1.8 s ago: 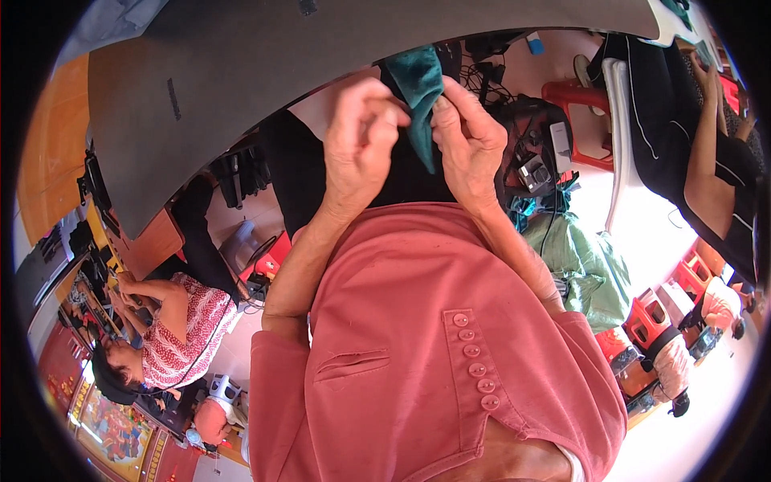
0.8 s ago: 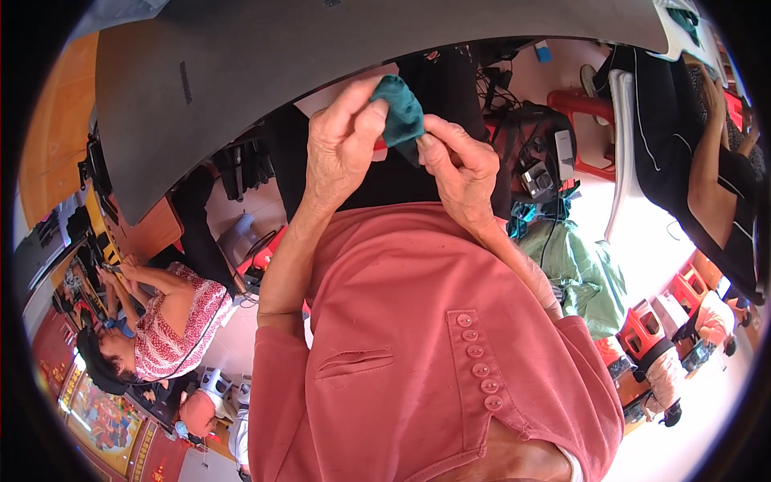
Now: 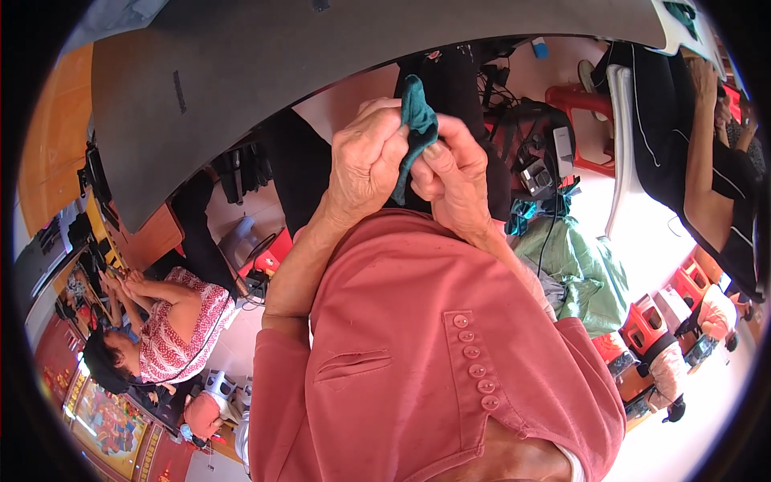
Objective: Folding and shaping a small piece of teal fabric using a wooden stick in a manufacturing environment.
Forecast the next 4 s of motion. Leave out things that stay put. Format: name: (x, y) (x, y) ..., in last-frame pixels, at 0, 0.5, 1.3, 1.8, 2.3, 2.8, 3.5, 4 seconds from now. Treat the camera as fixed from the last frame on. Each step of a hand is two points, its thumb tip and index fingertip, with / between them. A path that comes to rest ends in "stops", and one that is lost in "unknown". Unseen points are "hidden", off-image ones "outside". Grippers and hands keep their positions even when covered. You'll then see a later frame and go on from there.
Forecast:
small teal velvet fabric piece: (417, 124) (407, 121) (424, 105) (423, 105) (423, 110) (438, 115) (424, 121) (420, 112)
left hand: (402, 125)/(406, 124) (384, 114)/(393, 89) (397, 113)/(392, 114) (405, 116)/(397, 121) (408, 119)/(402, 122) (402, 134)/(407, 117) (404, 118)/(401, 113) (410, 109)/(411, 101)
right hand: (432, 142)/(413, 115) (425, 144)/(422, 111) (437, 126)/(433, 101) (434, 126)/(432, 103) (436, 133)/(433, 111) (449, 142)/(451, 120) (439, 144)/(440, 121) (432, 144)/(428, 120)

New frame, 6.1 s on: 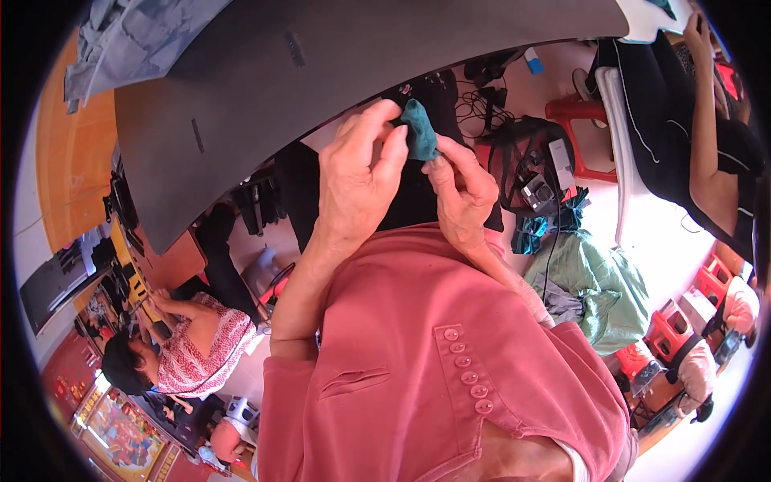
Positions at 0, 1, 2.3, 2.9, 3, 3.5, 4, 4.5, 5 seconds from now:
small teal velvet fabric piece: (419, 131) (420, 130) (427, 133) (421, 139) (421, 135) (405, 132) (419, 129) (437, 131) (418, 130)
left hand: (393, 131)/(394, 110) (404, 141)/(407, 128) (414, 139)/(402, 150) (409, 150)/(398, 155) (413, 156)/(399, 157) (429, 129)/(407, 102) (415, 125)/(435, 129) (435, 133)/(446, 145) (430, 117)/(428, 97)
right hand: (434, 158)/(434, 136) (431, 158)/(430, 138) (434, 160)/(436, 141) (425, 166)/(423, 151) (426, 164)/(425, 149) (416, 174)/(416, 157) (424, 171)/(424, 154) (431, 161)/(439, 136) (425, 168)/(436, 145)

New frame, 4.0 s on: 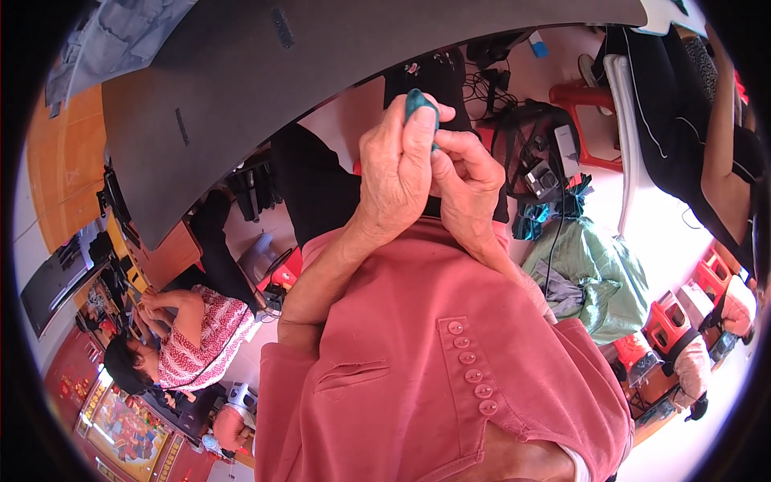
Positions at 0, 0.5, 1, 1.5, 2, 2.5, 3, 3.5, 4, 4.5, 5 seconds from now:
small teal velvet fabric piece: (420, 112) (440, 114) (420, 113) (428, 120) (437, 116) (431, 112) (433, 112) (428, 114) (427, 118) (419, 121) (411, 120)
left hand: (417, 108)/(438, 112) (438, 117)/(450, 130) (433, 99)/(431, 78) (414, 103)/(425, 91) (425, 115)/(428, 110) (421, 119)/(418, 116) (419, 113)/(409, 118) (416, 114)/(405, 124) (412, 128)/(402, 132) (407, 131)/(396, 140) (399, 135)/(386, 140)
right hand: (426, 157)/(425, 140) (433, 146)/(442, 120) (427, 154)/(439, 130) (427, 150)/(439, 126) (438, 145)/(453, 106) (432, 145)/(433, 112) (435, 142)/(432, 117) (434, 139)/(435, 127) (431, 145)/(438, 139) (427, 146)/(432, 140) (419, 141)/(426, 141)

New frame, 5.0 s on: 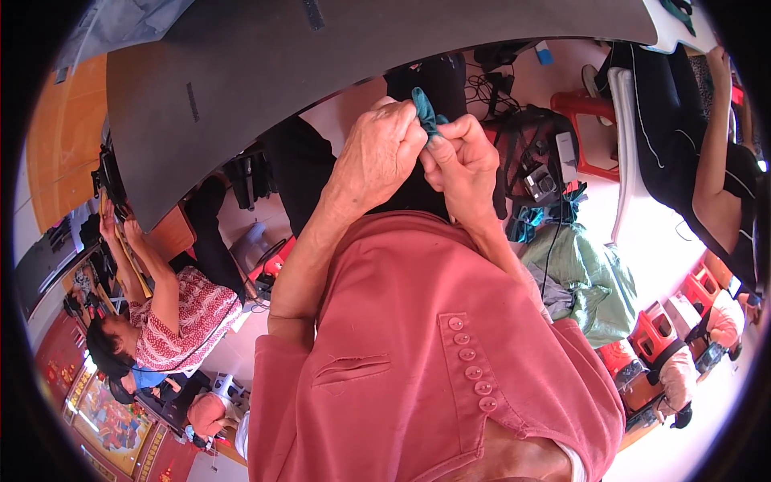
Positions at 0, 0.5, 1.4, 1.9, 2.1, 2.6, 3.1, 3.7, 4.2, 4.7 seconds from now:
small teal velvet fabric piece: (426, 113) (430, 115) (428, 119) (438, 125) (435, 125) (448, 131) (453, 116) (452, 101) (452, 107) (460, 108)
left hand: (414, 127)/(400, 132) (409, 134)/(409, 123) (397, 125)/(392, 108) (413, 147)/(427, 124) (408, 145)/(423, 121) (430, 123)/(444, 116) (431, 130)/(437, 125) (451, 113)/(438, 112) (447, 124)/(444, 122) (454, 149)/(451, 140)
right hand: (433, 135)/(439, 136) (440, 139)/(446, 135) (442, 147)/(448, 135) (443, 148)/(453, 135) (445, 145)/(447, 133) (447, 153)/(442, 143) (453, 142)/(451, 135) (450, 141)/(459, 127) (458, 135)/(452, 127) (458, 133)/(459, 119)

